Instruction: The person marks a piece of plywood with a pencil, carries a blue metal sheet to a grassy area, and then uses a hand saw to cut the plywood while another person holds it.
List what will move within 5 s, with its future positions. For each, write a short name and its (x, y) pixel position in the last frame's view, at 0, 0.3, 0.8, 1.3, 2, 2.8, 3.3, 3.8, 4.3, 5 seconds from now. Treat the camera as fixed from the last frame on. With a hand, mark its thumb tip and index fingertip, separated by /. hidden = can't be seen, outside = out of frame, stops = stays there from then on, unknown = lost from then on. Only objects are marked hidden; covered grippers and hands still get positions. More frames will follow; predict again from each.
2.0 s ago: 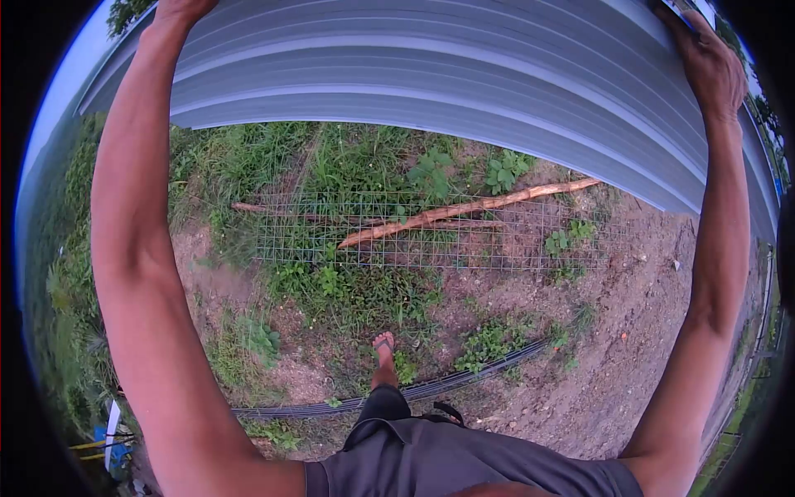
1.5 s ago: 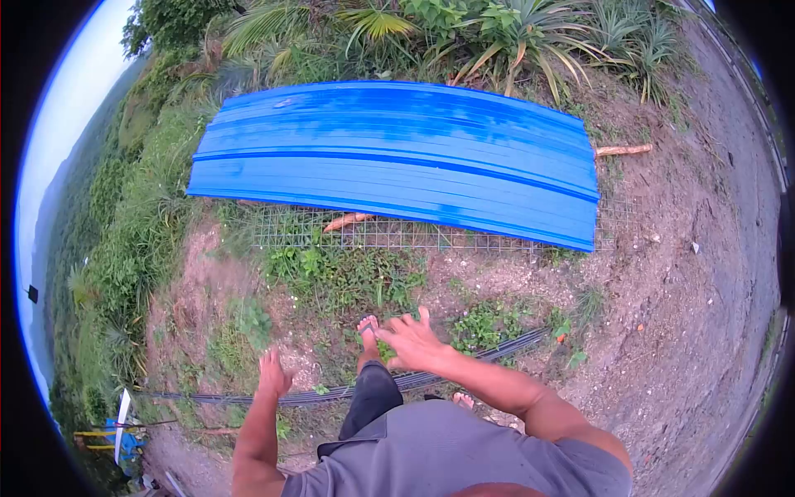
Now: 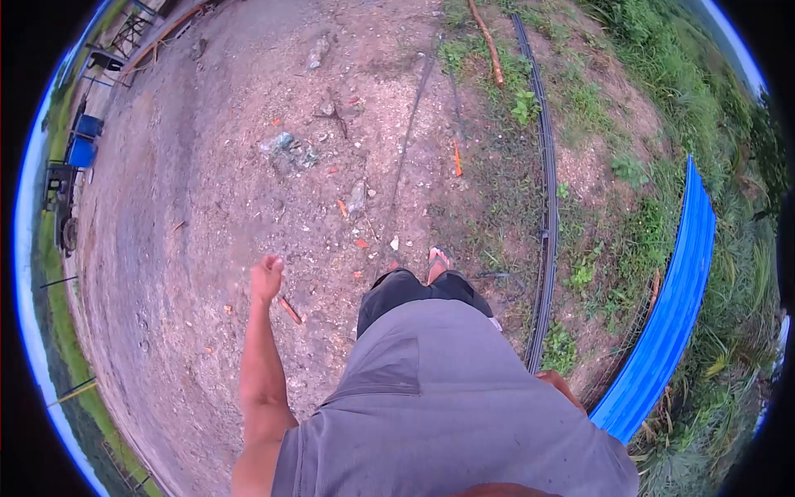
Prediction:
left hand: (281, 265)/(281, 266) (367, 357)/(371, 354) (291, 256)/(292, 256) (263, 226)/(287, 231) (149, 212)/(153, 216) (130, 169)/(133, 172) (127, 134)/(129, 137) (120, 120)/(121, 122) (124, 98)/(125, 99) (116, 83)/(117, 84)
right hand: (538, 379)/(536, 373) (541, 179)/(547, 171) (430, 138)/(430, 131) (347, 91)/(348, 87) (250, 96)/(252, 100) (148, 112)/(156, 114) (151, 76)/(155, 75) (149, 74)/(153, 73) (162, 62)/(164, 62) (152, 52)/(153, 52)

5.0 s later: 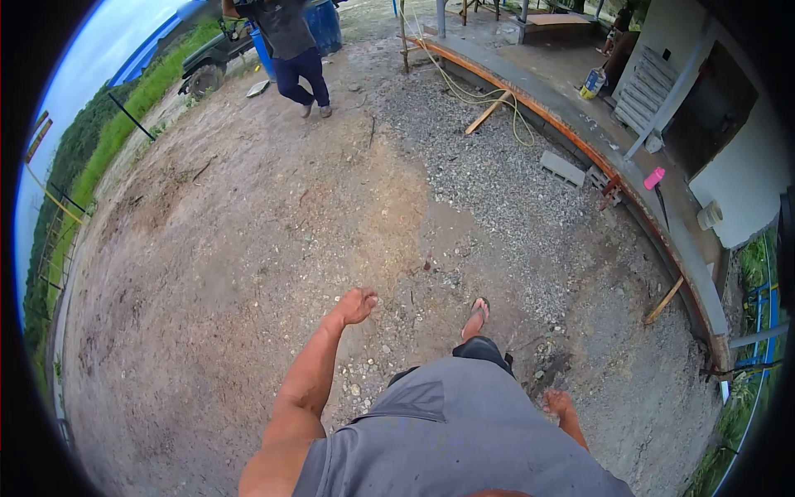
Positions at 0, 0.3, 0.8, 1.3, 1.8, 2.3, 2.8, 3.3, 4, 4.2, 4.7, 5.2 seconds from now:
left hand: (373, 301)/(374, 299) (387, 258)/(386, 261) (348, 184)/(348, 189) (353, 84)/(352, 89) (356, 69)/(357, 72) (359, 38)/(359, 41) (358, 28)/(358, 30) (367, 3)/(367, 4) (387, 5)/(386, 7) outside/(411, 1) (441, 7)/(441, 9) (489, 10)/(490, 11)
right hand: (543, 403)/(543, 401) (547, 310)/(545, 305) (448, 105)/(450, 110) (443, 93)/(445, 97) (414, 49)/(415, 53) (420, 58)/(422, 59) (376, 16)/(376, 19) (384, 22)/(383, 23) (415, 16)/(415, 18) (415, 19)/(415, 20) (449, 19)/(448, 21) (462, 25)/(462, 26)

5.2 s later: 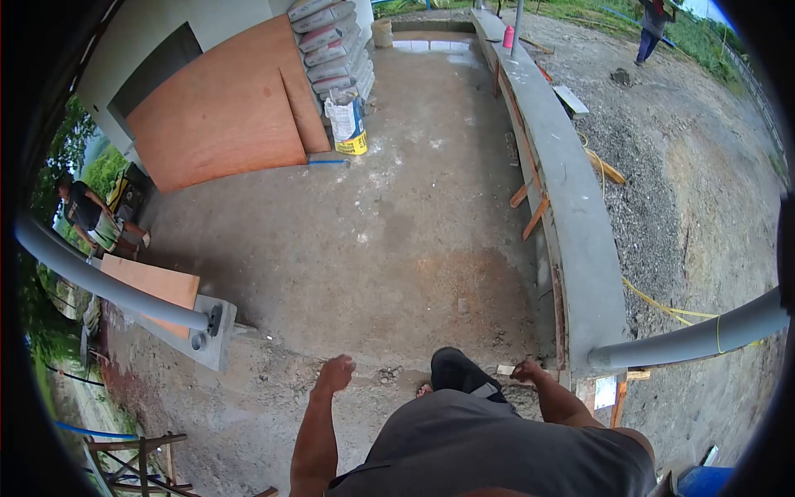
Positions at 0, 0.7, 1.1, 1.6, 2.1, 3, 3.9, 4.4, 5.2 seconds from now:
hand saw with black handle: hidden (497, 40) (497, 40) (497, 40) (497, 40) (497, 40) (497, 40) (482, 33) (455, 22)
left hand: (354, 368)/(350, 363) (317, 270)/(318, 276) (299, 159)/(300, 164) (327, 144)/(327, 148) (379, 73)/(380, 76) (396, 49)/(396, 52) unknown
right hand: (513, 383)/(512, 378) (434, 169)/(432, 168) (400, 140)/(402, 144) (411, 93)/(411, 96) (453, 79)/(453, 83) (457, 38)/(458, 40) unknown

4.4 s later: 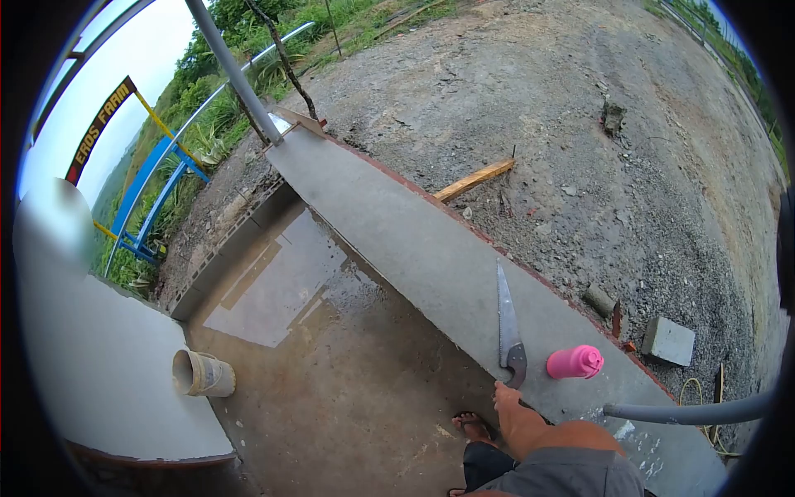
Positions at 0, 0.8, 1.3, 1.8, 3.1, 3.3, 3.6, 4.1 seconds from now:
hand saw with black handle: (486, 396) (435, 495) hidden hidden hidden hidden hidden hidden

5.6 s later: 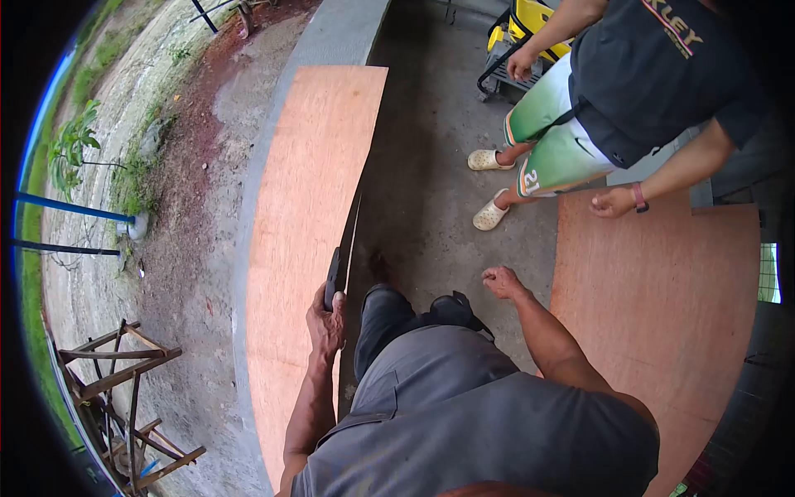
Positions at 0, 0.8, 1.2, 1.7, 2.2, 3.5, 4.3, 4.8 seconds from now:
hand saw with black handle: (340, 248) (370, 76) (374, 68) (375, 70) (376, 66) (380, 61) stops
left hand: (341, 291)/(331, 284) (366, 86)/(358, 98) (370, 77)/(363, 85) (371, 83)/(363, 88) (371, 76)/(365, 82) (379, 70)/(372, 73) stops
right hand: (485, 283)/(483, 278) (405, 78)/(406, 81) (389, 71)/(390, 75) (390, 72)/(388, 76) (390, 71)/(387, 73) (388, 76)/(386, 78) stops

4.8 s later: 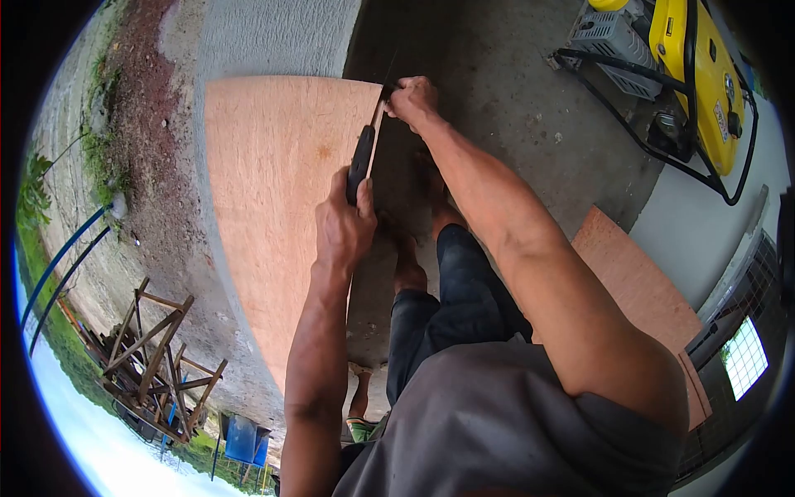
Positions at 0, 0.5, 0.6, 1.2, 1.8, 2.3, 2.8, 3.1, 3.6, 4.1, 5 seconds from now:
hand saw with black handle: (374, 119) (379, 115) (370, 148) (349, 239) (370, 147) (374, 136) (371, 130) (363, 195) (362, 186) (360, 183) (368, 144)
left hand: (365, 183)/(350, 171) (372, 172)/(357, 162) (363, 216)/(348, 203) (347, 318)/(330, 298) (363, 214)/(346, 196) (368, 193)/(352, 181) (367, 186)/(352, 174) (358, 262)/(341, 242) (357, 252)/(340, 233) (356, 250)/(341, 233) (363, 200)/(348, 188)
right hand: (395, 96)/(392, 97) (397, 96)/(392, 93) (394, 96)/(389, 94) (389, 89)/(387, 90) (382, 113)/(383, 118) (381, 113)/(383, 117) (379, 114)/(382, 117) (383, 118)/(384, 118) (387, 122)/(387, 121) (384, 113)/(384, 116) (379, 128)/(380, 134)

